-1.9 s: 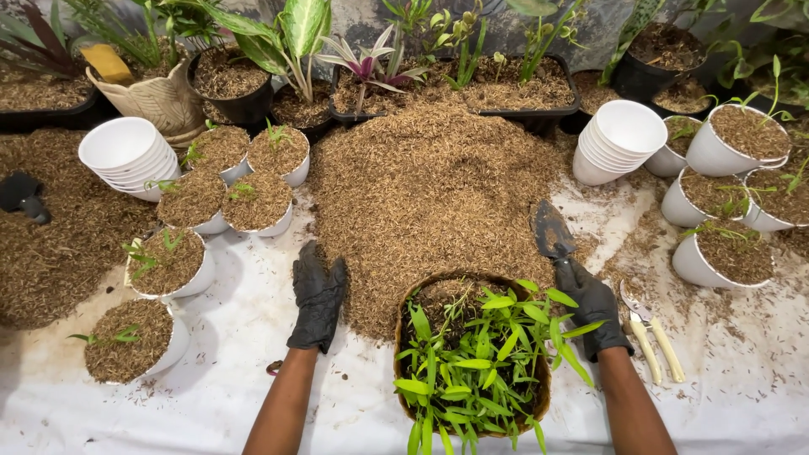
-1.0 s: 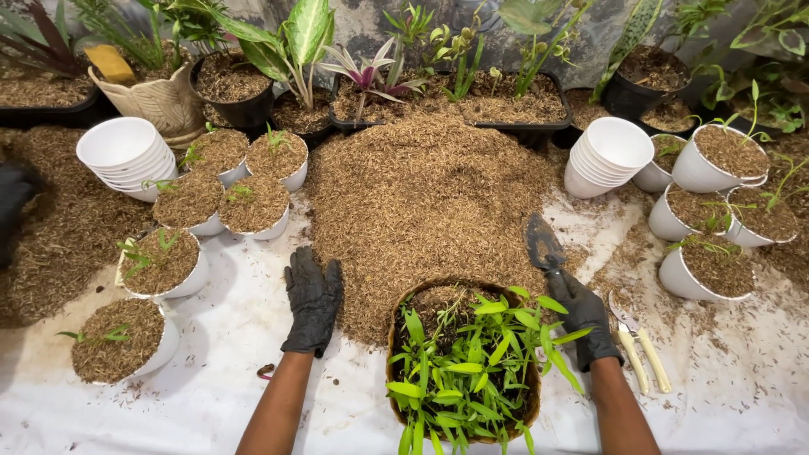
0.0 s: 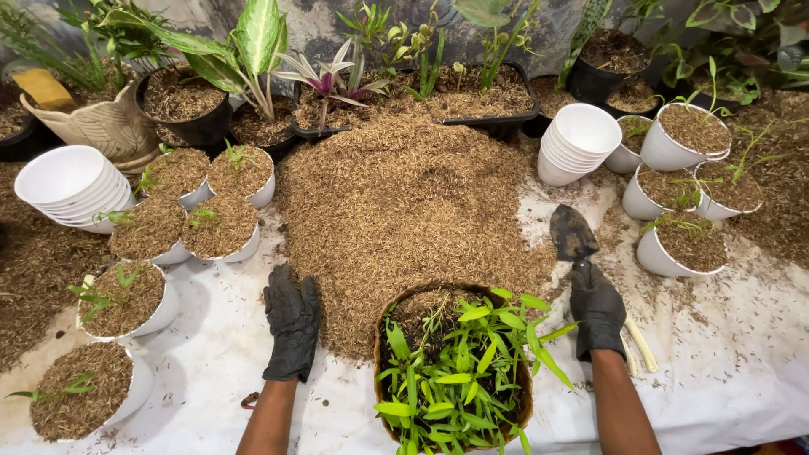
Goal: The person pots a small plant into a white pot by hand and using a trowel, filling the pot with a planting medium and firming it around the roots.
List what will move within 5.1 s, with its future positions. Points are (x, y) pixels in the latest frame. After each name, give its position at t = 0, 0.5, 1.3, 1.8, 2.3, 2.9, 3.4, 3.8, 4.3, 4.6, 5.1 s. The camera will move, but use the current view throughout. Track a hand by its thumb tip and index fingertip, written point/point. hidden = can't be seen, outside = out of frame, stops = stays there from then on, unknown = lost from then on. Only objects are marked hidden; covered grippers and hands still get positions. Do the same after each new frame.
metal garden trowel: (576, 244) (526, 243) (572, 228) (587, 337) (565, 287) (582, 293) (550, 266) (547, 242) (597, 251) (542, 240) (532, 205)
left hand: (310, 282)/(285, 266) (311, 283)/(285, 268) (312, 285)/(287, 270) (309, 286)/(285, 271) (315, 286)/(289, 270) (310, 289)/(287, 271) (310, 286)/(289, 270) (310, 286)/(288, 270) (317, 287)/(289, 270) (331, 283)/(300, 264) (382, 216)/(347, 178)
right hand: (570, 271)/(584, 266) (515, 254)/(522, 258) (588, 260)/(603, 240) (607, 345)/(636, 347) (579, 301)/(597, 289) (609, 304)/(628, 292) (569, 272)/(589, 265) (559, 252)/(583, 256) (595, 269)/(607, 284) (525, 248)/(534, 264) (531, 226)/(540, 229)

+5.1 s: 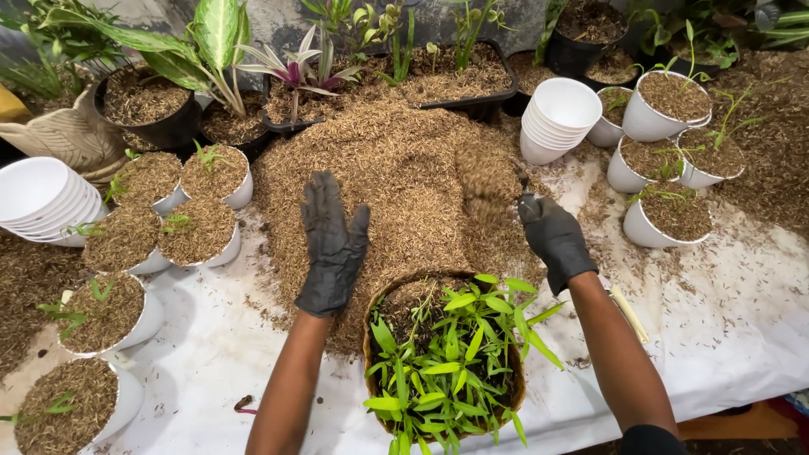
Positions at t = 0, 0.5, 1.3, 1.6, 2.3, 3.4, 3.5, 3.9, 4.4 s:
metal garden trowel: (521, 183) (448, 174) (453, 205) (491, 197) (431, 192) (482, 185) (494, 185) (461, 202) (457, 185)
left hand: (369, 205)/(331, 170) (387, 202)/(367, 167) (378, 203)/(371, 173) (392, 206)/(375, 171) (366, 204)/(350, 172) (371, 194)/(355, 160) (389, 205)/(369, 172) (375, 199)/(355, 168) (371, 196)/(342, 171)
right hand: (520, 205)/(530, 207) (476, 197)/(474, 184) (487, 219)/(476, 203) (513, 214)/(516, 196) (455, 206)/(462, 190) (514, 206)/(517, 178) (522, 208)/(526, 182) (472, 204)/(484, 225) (473, 199)/(488, 214)

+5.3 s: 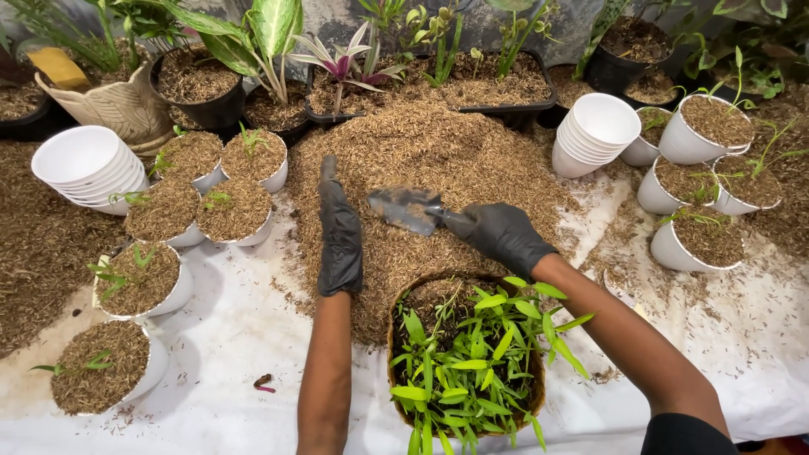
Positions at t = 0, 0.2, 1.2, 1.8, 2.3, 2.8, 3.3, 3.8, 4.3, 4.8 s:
metal garden trowel: (421, 211) (435, 206) (423, 210) (414, 216) (429, 207) (439, 206) (550, 199) (549, 217) (533, 241) (556, 266)
left hand: (380, 193)/(364, 162) (373, 189)/(361, 159) (395, 203)/(378, 169) (393, 202)/(369, 170) (394, 203)/(373, 170) (402, 208)/(377, 169) stops
right hand: (450, 224)/(462, 236) (475, 223)/(483, 231) (470, 225)/(480, 243) (470, 223)/(482, 235) (481, 216)/(492, 230) (488, 218)/(498, 233) (577, 217)/(589, 229) (547, 241)/(555, 247) (559, 225)/(566, 240) (593, 145)/(593, 136)

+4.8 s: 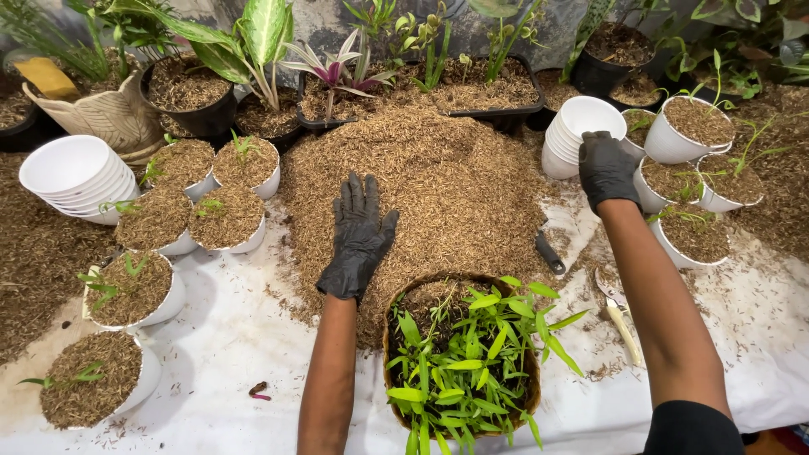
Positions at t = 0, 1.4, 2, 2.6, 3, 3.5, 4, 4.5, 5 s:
metal garden trowel: (542, 243) (542, 243) (542, 243) (542, 243) (542, 243) (542, 243) (542, 243) (565, 251) (556, 216)
white plastic pot: (590, 124) (424, 167) (433, 191) (421, 192) (425, 200) (428, 201) (425, 200) stops
left hand: (397, 215)/(372, 176) (385, 209)/(369, 180) (401, 210)/(363, 161) (410, 213)/(387, 166) (417, 235)/(380, 162) (424, 235)/(388, 169) (421, 235)/(392, 173) (421, 236)/(385, 173) (413, 235)/(377, 171)
right hand: (584, 147)/(583, 139) (447, 192)/(445, 188) (454, 216)/(450, 218) (445, 219)/(445, 203) (448, 230)/(450, 196) (443, 231)/(444, 182) (570, 219)/(593, 237) (529, 267)/(546, 267) (547, 225)/(563, 233)

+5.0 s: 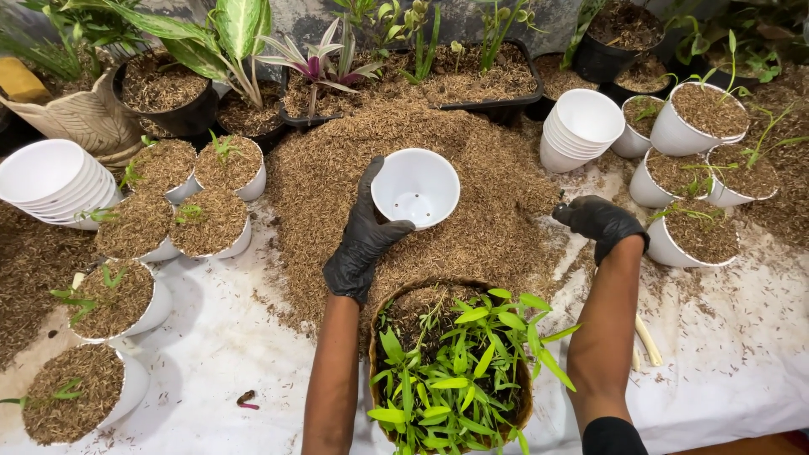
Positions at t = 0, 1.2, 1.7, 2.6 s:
metal garden trowel: (554, 207) (428, 162) (425, 179) (412, 196)
right hand: (550, 212)/(566, 219) (469, 196)/(483, 180) (496, 196)/(518, 167) (472, 180)/(473, 174)

